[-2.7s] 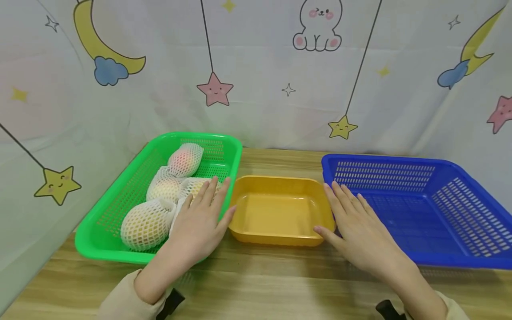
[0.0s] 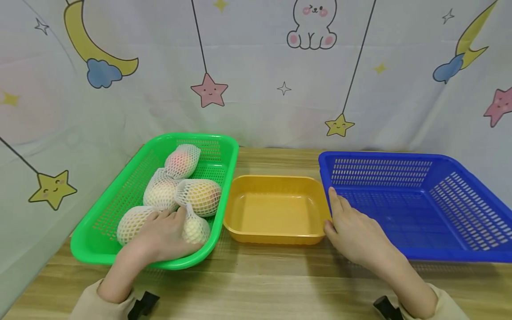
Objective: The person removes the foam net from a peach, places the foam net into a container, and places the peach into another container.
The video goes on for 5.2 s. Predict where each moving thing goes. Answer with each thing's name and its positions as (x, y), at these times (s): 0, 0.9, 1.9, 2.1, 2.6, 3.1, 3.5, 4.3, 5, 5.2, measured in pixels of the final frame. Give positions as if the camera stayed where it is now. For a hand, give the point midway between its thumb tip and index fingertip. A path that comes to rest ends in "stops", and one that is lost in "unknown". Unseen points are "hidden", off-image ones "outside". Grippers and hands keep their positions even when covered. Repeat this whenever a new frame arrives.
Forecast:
pale yellow peach with red blush: (191, 229) (190, 232) (191, 223) (192, 222) (193, 217) (200, 207) (206, 205) (227, 202) (249, 203) (255, 207)
white foam net sleeve: (193, 227) (192, 226) (192, 217) (192, 216) (192, 211) (198, 202) (203, 199) (222, 194) (246, 195) (252, 200)
left hand: (192, 223) (191, 222) (189, 213) (190, 212) (189, 207) (196, 198) (199, 195) (218, 190) (242, 193) (248, 196)

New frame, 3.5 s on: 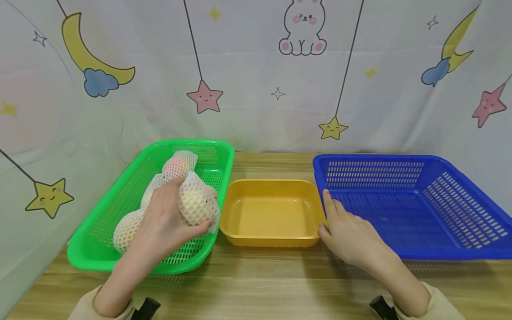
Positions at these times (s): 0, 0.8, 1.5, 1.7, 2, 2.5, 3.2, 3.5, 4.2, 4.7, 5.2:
pale yellow peach with red blush: (195, 204) (214, 199) (238, 199) (244, 203) (250, 206) (255, 205) (253, 203) (253, 202) (256, 203) (258, 203) (263, 202)
white foam net sleeve: (198, 202) (216, 197) (240, 197) (246, 202) (252, 204) (257, 203) (255, 201) (254, 200) (257, 201) (259, 201) (263, 203)
left hand: (195, 199) (214, 194) (237, 196) (243, 199) (250, 201) (255, 200) (251, 197) (252, 197) (255, 199) (255, 196) (248, 191)
right hand: (316, 205) (316, 205) (316, 206) (316, 206) (315, 206) (313, 207) (301, 213) (288, 228) (274, 239) (275, 230) (279, 221)

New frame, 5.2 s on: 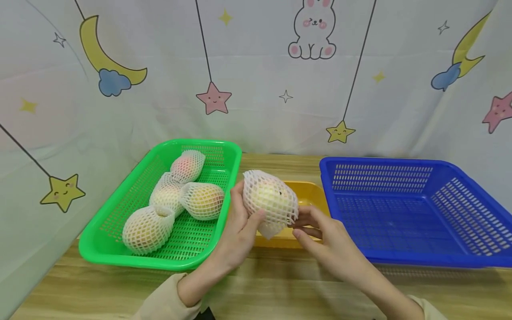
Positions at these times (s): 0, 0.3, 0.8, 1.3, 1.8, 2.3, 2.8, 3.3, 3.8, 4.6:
pale yellow peach with red blush: (270, 202) (274, 200) (280, 201) (283, 206) (284, 207) (288, 209) (292, 211) (296, 212) (300, 210) (303, 209)
white foam net sleeve: (270, 203) (273, 201) (279, 202) (281, 207) (280, 208) (282, 211) (285, 213) (287, 216) (284, 213) (279, 209)
left hand: (255, 191) (257, 190) (262, 194) (273, 203) (273, 205) (276, 211) (278, 215) (279, 217) (274, 208) (262, 198)
right hand: (285, 221) (291, 214) (297, 209) (302, 207) (298, 206) (295, 208) (295, 208) (298, 212) (304, 207) (301, 203)

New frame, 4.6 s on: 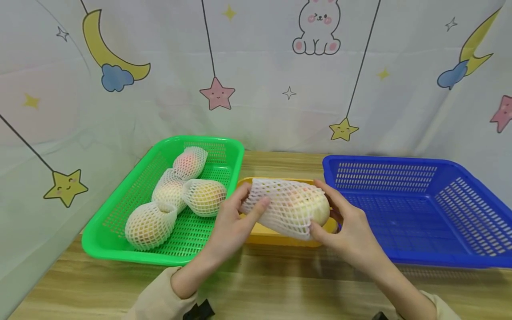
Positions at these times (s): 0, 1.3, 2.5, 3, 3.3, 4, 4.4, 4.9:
pale yellow peach with red blush: (306, 207) (316, 201) (331, 199) (338, 200) (349, 200) (362, 204) (362, 210) (361, 217)
white foam net sleeve: (282, 207) (281, 200) (277, 187) (274, 185) (269, 185) (272, 195) (265, 195) (264, 198)
left hand: (264, 196) (256, 193) (247, 199) (249, 202) (247, 203) (255, 204) (255, 203) (250, 207)
right hand: (304, 201) (311, 197) (325, 194) (332, 195) (341, 194) (351, 201) (350, 209) (349, 219)

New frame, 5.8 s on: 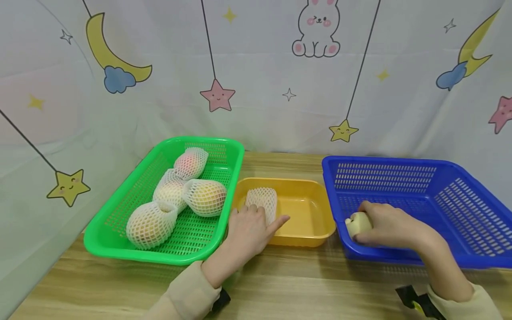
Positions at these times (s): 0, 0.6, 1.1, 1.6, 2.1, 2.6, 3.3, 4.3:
pale yellow peach with red blush: (360, 226) (359, 228) (358, 228) (357, 226) (355, 220) stops
left hand: (268, 220) (268, 222) (266, 220) (265, 221) (266, 222) (265, 220) (265, 218) (269, 208)
right hand: (348, 228) (348, 231) (348, 231) (346, 228) (347, 219) (348, 209) (344, 199) (328, 201)

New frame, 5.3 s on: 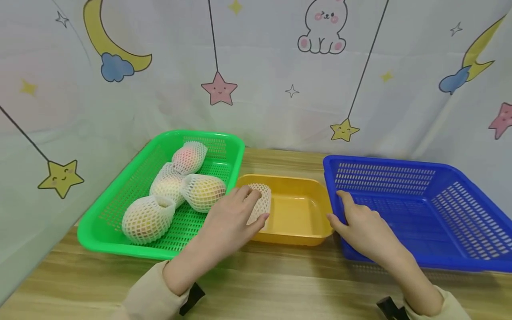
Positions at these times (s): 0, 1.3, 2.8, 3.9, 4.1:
left hand: (258, 207) (204, 202) (160, 201) (153, 211) (153, 212)

